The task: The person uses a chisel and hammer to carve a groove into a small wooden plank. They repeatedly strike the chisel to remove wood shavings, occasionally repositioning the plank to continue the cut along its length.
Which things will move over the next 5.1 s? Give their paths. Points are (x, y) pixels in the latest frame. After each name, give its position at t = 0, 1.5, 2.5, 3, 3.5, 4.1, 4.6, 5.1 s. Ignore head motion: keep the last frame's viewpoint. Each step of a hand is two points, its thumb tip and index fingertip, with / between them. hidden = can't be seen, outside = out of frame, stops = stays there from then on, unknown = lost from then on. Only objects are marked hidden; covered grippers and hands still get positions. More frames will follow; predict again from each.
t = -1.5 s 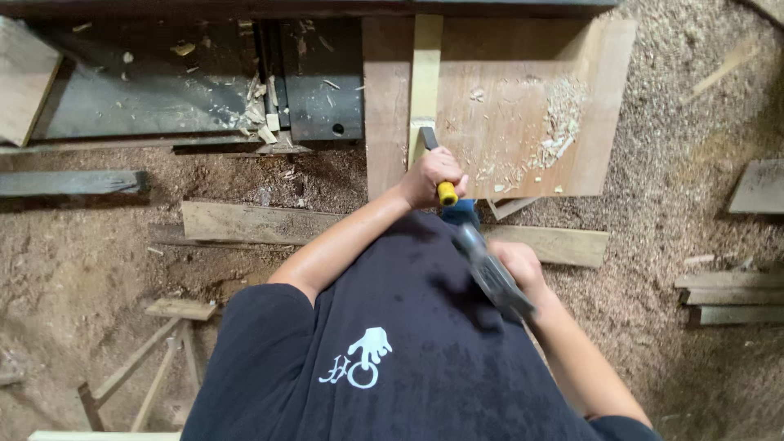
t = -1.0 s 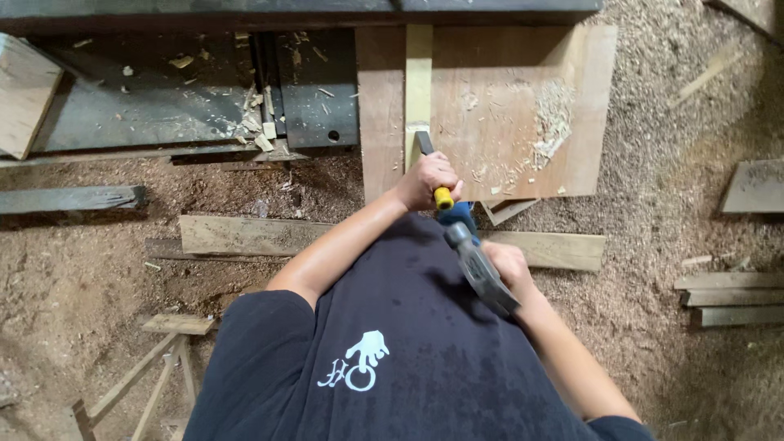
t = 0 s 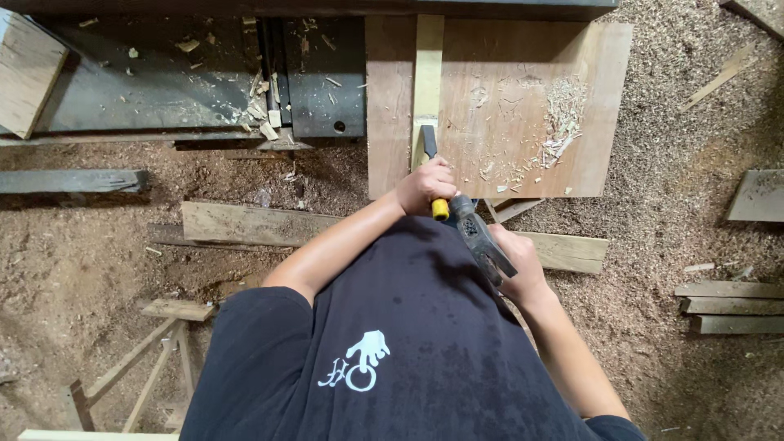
claw hammer: (480, 239) (481, 235) (486, 238) (473, 235) (499, 233) (467, 238) (495, 234) (491, 243)
left hand: (451, 205)/(445, 201) (454, 214)/(447, 212) (460, 206)/(458, 202) (468, 182)/(449, 187) (460, 206)/(444, 207) (457, 173)/(439, 181) (452, 221)/(444, 217) (457, 202)/(456, 200)

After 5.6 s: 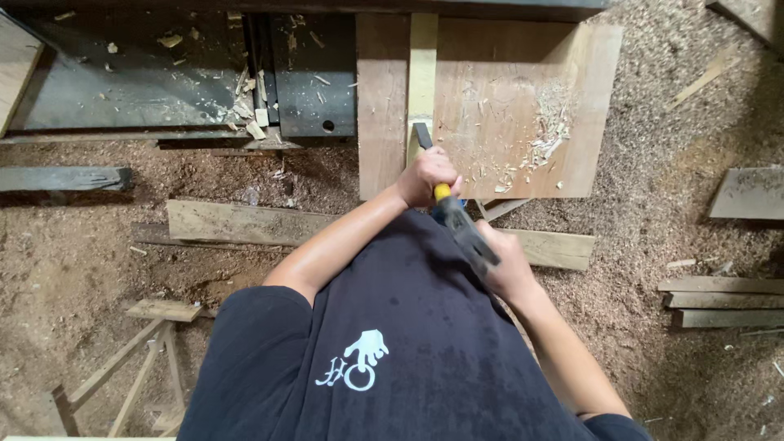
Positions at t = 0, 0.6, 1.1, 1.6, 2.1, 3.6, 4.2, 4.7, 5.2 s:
yellow-handled chisel: (431, 160) (423, 173) (423, 164) (422, 166) (428, 154) (440, 179) (433, 162) (432, 178) (431, 170)
claw hammer: (468, 236) (477, 244) (462, 236) (449, 242) (476, 237) (489, 244) (474, 243) (483, 237) (482, 246)
left hand: (460, 182)/(442, 187) (449, 193)/(431, 198) (450, 181)/(431, 190) (449, 185)/(432, 191) (454, 181)/(440, 183) (459, 217)/(448, 209) (463, 182)/(444, 188) (457, 214)/(447, 208) (457, 191)/(438, 195)
right hand: (470, 252)/(470, 244) (469, 251)/(469, 241) (465, 254)/(471, 249) (456, 262)/(464, 256) (471, 246)/(469, 238) (475, 251)/(479, 240) (473, 253)/(476, 245) (475, 243)/(478, 237) (474, 252)/(476, 243)

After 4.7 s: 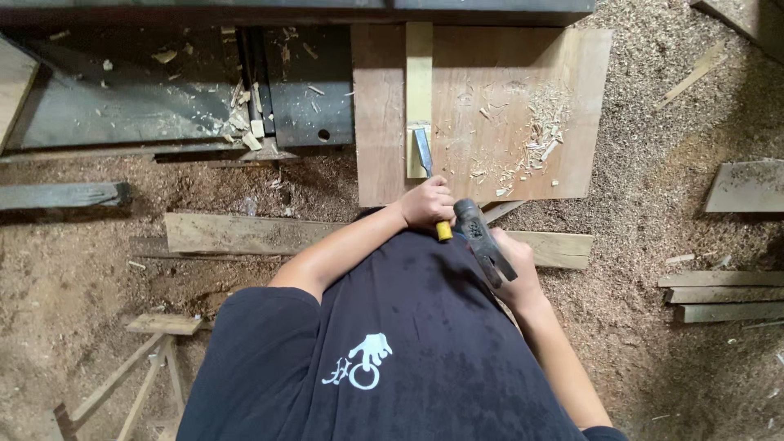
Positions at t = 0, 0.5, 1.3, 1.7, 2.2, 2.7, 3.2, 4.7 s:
claw hammer: (484, 241) (483, 250) (460, 253) (477, 249) (467, 267) (483, 240) (498, 258) (478, 251)
left hand: (458, 219)/(447, 213) (458, 196)/(439, 200) (455, 194)/(440, 198) (447, 208)/(440, 207) (453, 189)/(438, 193) (452, 217)/(443, 212) (469, 189)/(452, 196) (456, 217)/(451, 212)
right hand: (476, 247)/(479, 241) (475, 256)/(477, 247) (462, 261)/(469, 254) (470, 257)/(475, 252) (458, 260)/(467, 254) (478, 252)/(483, 243) (483, 263)/(484, 251) (474, 260)/(475, 250)

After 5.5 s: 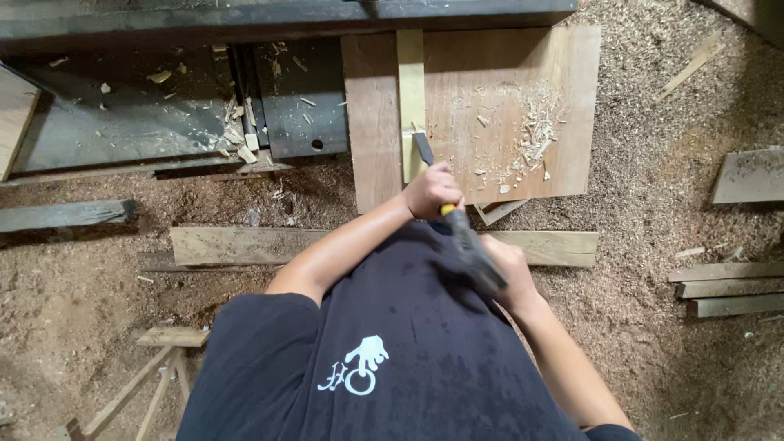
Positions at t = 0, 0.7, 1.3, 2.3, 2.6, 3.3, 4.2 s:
claw hammer: (477, 254) (498, 257) (488, 261) (498, 271) (479, 266) (496, 242) (469, 267)
left hand: (462, 203)/(450, 204) (469, 187)/(452, 194) (465, 186)/(447, 192) (467, 207)/(452, 206) (462, 194)/(445, 198) (462, 214)/(450, 211) (459, 196)/(443, 201)
right hand: (467, 259)/(477, 253) (484, 256)/(487, 246) (474, 255)/(477, 246) (486, 265)/(489, 261) (469, 259)/(470, 255) (485, 245)/(488, 242) (461, 260)/(469, 257)

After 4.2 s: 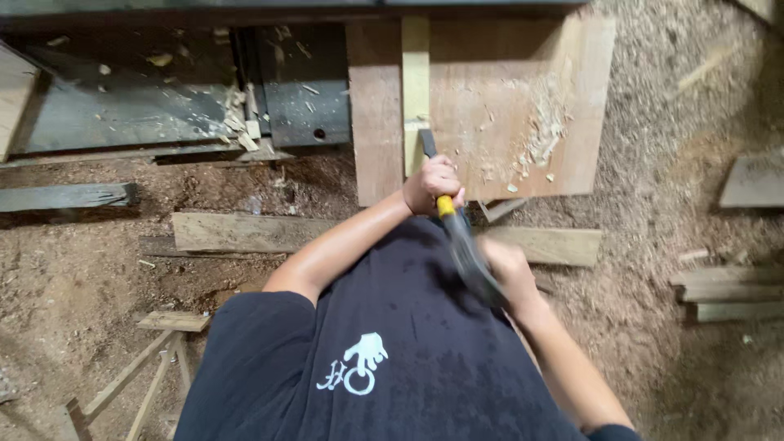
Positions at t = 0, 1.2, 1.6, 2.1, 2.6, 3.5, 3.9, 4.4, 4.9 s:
yellow-handled chisel: (436, 173) (438, 163) (439, 165) (354, 129) (372, 130) (445, 136) (467, 142) (537, 145) (519, 142)
claw hammer: (473, 262) (472, 238) (512, 221) (494, 192) (490, 158) (524, 112) (529, 137) (591, 148) (578, 140)
small pale wooden plank: (416, 96) (416, 96) (416, 96) (416, 96) (416, 96) (416, 96) (416, 96) (411, 73) (464, 117)
left hand: (464, 189)/(448, 194) (464, 184)/(452, 188) (459, 200)/(450, 200) (375, 119)/(369, 131) (392, 125)/(390, 128) (480, 159)/(484, 142) (497, 166)/(508, 144) (425, 131)/(394, 112) (406, 120)/(422, 98)
right hand: (465, 255)/(473, 251) (471, 246)/(476, 235) (490, 220)/(493, 213) (476, 200)/(487, 198) (480, 180)/(491, 181) (501, 165)/(510, 132) (508, 175)/(512, 151) (555, 179)/(573, 174) (545, 175)/(561, 168)

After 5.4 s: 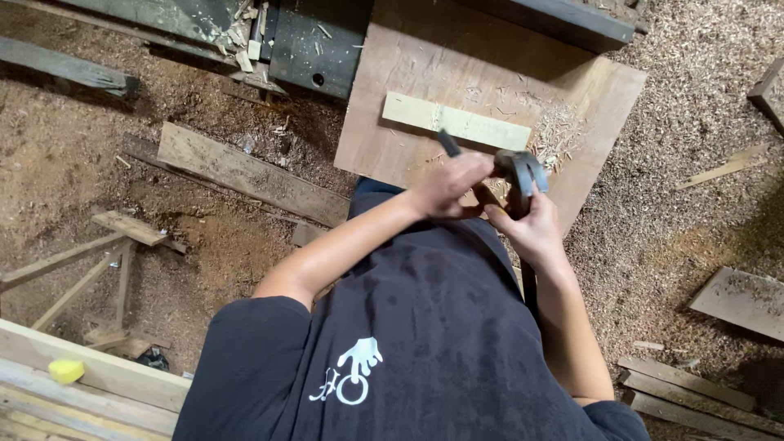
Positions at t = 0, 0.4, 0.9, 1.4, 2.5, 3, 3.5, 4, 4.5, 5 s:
yellow-handled chisel: (469, 175) (463, 151) (410, 110) (410, 113) (435, 107) (401, 98) (409, 106) (425, 111) stops
claw hammer: (522, 179) (541, 172) (541, 185) (530, 179) (471, 130) (533, 117) (569, 150) (568, 158) (541, 158) (469, 143)
left hand: (486, 204)/(497, 167) (496, 173)/(488, 165) (437, 98)/(430, 116) (437, 100)/(429, 117) (470, 97)/(464, 102) (424, 85)/(421, 102) (437, 98)/(424, 118) (454, 101)/(439, 121) (457, 103)/(441, 123) (456, 118)/(455, 121)
right hand: (491, 206)/(505, 193) (519, 184)/(517, 183) (520, 197)/(522, 192) (515, 191)/(515, 175) (469, 147)/(467, 123) (511, 142)/(510, 150) (550, 171)/(539, 175) (545, 180)/(534, 181) (526, 180)/(523, 149) (463, 168)/(465, 152)

